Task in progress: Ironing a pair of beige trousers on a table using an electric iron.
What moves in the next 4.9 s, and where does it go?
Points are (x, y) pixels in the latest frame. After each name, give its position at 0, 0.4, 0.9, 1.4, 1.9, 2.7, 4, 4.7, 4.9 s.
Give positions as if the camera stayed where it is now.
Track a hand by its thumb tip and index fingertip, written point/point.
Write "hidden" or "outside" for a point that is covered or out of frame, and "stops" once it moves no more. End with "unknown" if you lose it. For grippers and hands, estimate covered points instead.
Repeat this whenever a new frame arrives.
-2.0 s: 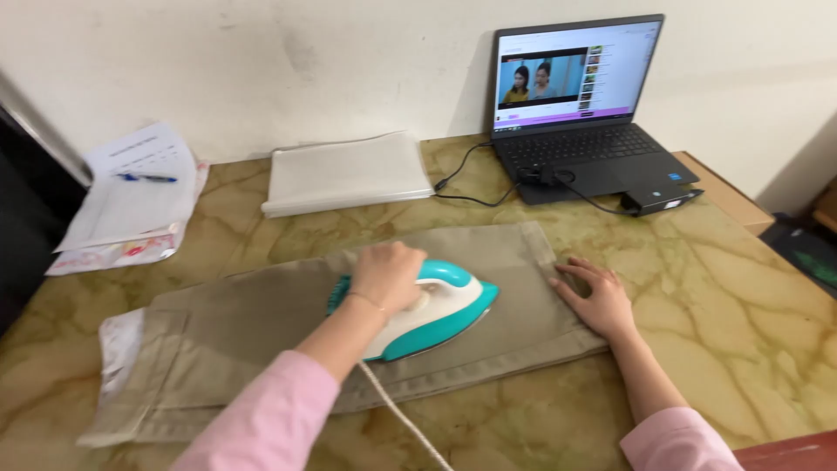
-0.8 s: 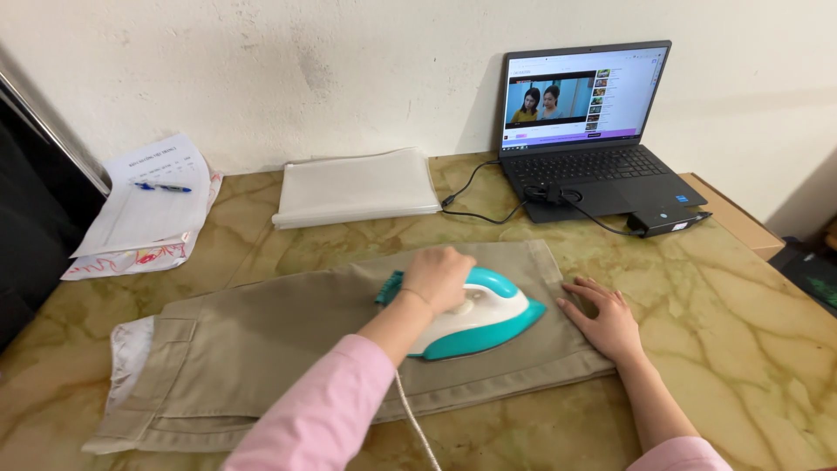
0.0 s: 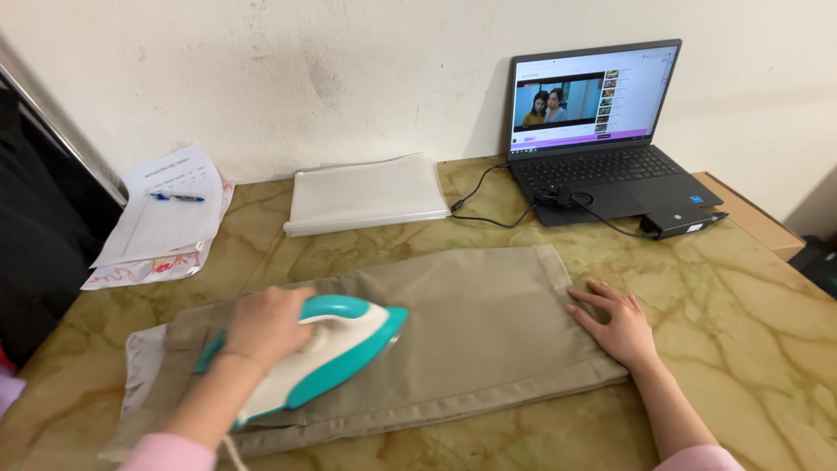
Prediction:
teal and white electric iron: (314, 353) (462, 308) (335, 355) (336, 342) (467, 305) (329, 366) (272, 410) (474, 366) (361, 372)
left hand: (302, 319)/(310, 295) (454, 272)/(458, 273) (324, 319)/(319, 317) (329, 313)/(333, 289) (453, 272)/(458, 268) (334, 339)/(330, 325) (265, 382)/(269, 368) (461, 329)/(467, 325) (347, 341)/(351, 334)

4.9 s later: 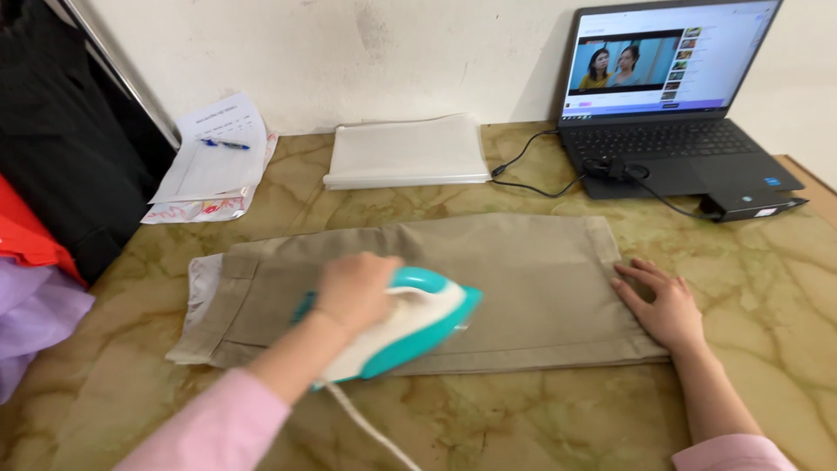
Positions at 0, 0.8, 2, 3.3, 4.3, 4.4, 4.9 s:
teal and white electric iron: (395, 321) (400, 276) (281, 311) (275, 328) (492, 307) (451, 309) (279, 334)
left hand: (384, 291)/(388, 285) (424, 239)/(399, 243) (307, 277)/(275, 289) (297, 302)/(268, 306) (520, 294)/(505, 278) (481, 294)/(457, 283) (306, 304)/(281, 312)

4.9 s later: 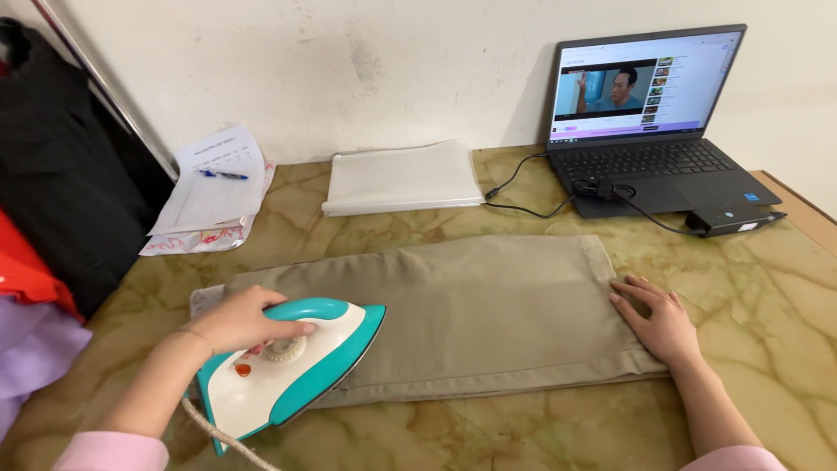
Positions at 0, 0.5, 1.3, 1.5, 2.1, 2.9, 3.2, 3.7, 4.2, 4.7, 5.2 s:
teal and white electric iron: (288, 360) (303, 341) (469, 323) (467, 327) (329, 357) (487, 319) (387, 342) (407, 361) (365, 354) (277, 340) (516, 328)
left hand: (314, 329)/(288, 338) (324, 291)/(303, 309) (497, 301)/(479, 282) (496, 304)/(480, 281) (351, 337)/(324, 334) (514, 286)/(485, 279) (411, 307)/(387, 308) (429, 333)/(432, 332) (312, 366)/(311, 350) (260, 401)/(229, 379) (286, 408)/(277, 380)
right hand: (614, 299)/(612, 286) (615, 298)/(612, 283) (617, 298)/(614, 284) (628, 298)/(625, 276) (626, 300)/(613, 284) (613, 297)/(610, 279) (616, 295)/(613, 279) (518, 282)/(506, 312) (355, 333)/(365, 342) (234, 320)/(235, 300) (499, 292)/(484, 277)

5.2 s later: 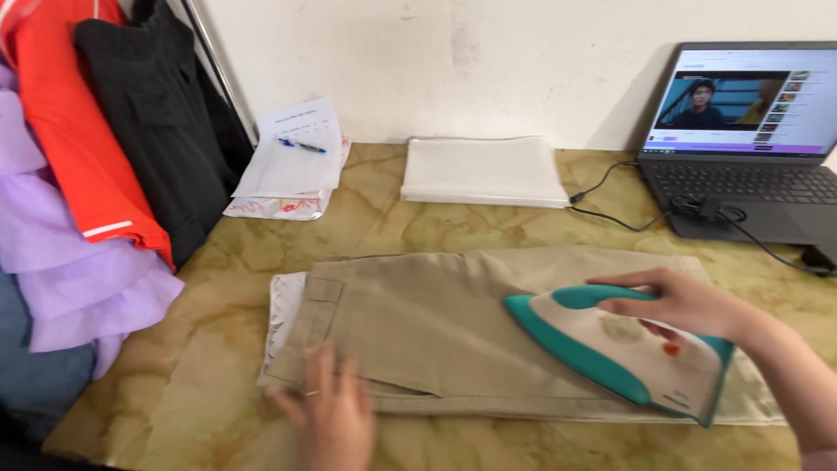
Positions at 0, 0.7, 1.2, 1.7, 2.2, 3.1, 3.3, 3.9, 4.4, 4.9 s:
teal and white electric iron: (621, 348) (737, 349) (650, 402) (527, 327) (531, 353) (518, 347) (517, 351) (508, 328) (504, 324) (532, 371)
left hand: (359, 387)/(352, 358) (650, 430)/(669, 415) (582, 466)/(597, 461) (427, 400)/(418, 362) (427, 403)/(406, 360) (429, 401)/(407, 358) (429, 402)/(407, 357) (429, 405)/(395, 361) (428, 404)/(393, 360) (413, 408)/(402, 359)
right hand: (607, 308)/(585, 288) (717, 302)/(696, 277) (648, 391)/(623, 359) (513, 297)/(511, 284) (517, 328)/(515, 308) (504, 321)/(509, 316) (505, 329)/(505, 320) (486, 297)/(497, 286) (482, 290)/(500, 270) (525, 350)/(509, 327)

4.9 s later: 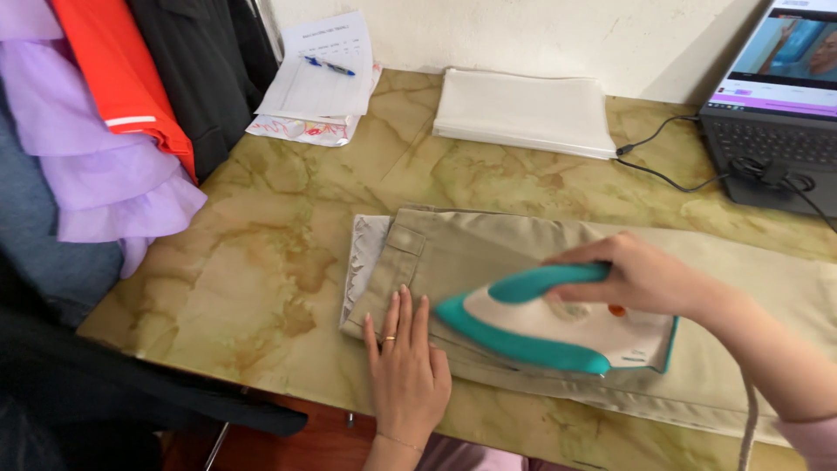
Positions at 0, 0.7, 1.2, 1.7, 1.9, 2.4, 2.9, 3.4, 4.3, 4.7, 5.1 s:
teal and white electric iron: (562, 321) (597, 289) (599, 295) (667, 349) (679, 326) (663, 331) (669, 302) (669, 306) (720, 346) (719, 350) (742, 352)
left hand: (432, 345)/(425, 296) (511, 341)/(487, 297) (505, 341)/(468, 292) (485, 345)/(457, 295) (486, 343)/(458, 293) (575, 382)/(545, 319) (572, 381)/(542, 318) (571, 383)/(541, 317) (571, 387)/(547, 321) stops
right hand: (558, 299)/(542, 275) (581, 252)/(589, 239) (585, 257)/(589, 245) (660, 325)/(647, 308) (674, 293)/(669, 278) (658, 295)/(662, 283) (662, 255)/(679, 251) (663, 267)/(671, 259) (716, 315)/(701, 305) (713, 317)/(713, 323) (743, 319)/(737, 323)

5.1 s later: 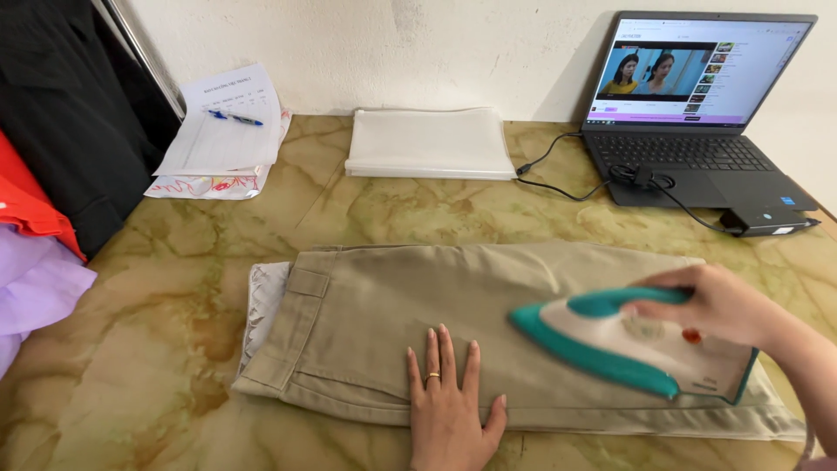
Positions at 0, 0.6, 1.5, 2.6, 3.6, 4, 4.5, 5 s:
teal and white electric iron: (638, 341) (645, 308) (636, 293) (683, 363) (634, 363) (732, 386) (639, 356) (694, 346)
left hand: (503, 401)/(474, 343) (503, 398)/(475, 341) (503, 399)/(476, 341) (537, 396)/(517, 338) (565, 372)/(554, 320) (562, 371)/(556, 327) (567, 368)/(547, 321) (540, 386)/(520, 332)
right hand: (633, 311)/(630, 315) (632, 261)/(651, 262) (622, 246)/(640, 255) (685, 335)/(670, 284) (623, 316)/(638, 284) (735, 325)/(747, 322) (632, 308)/(645, 279) (690, 299)/(691, 271)

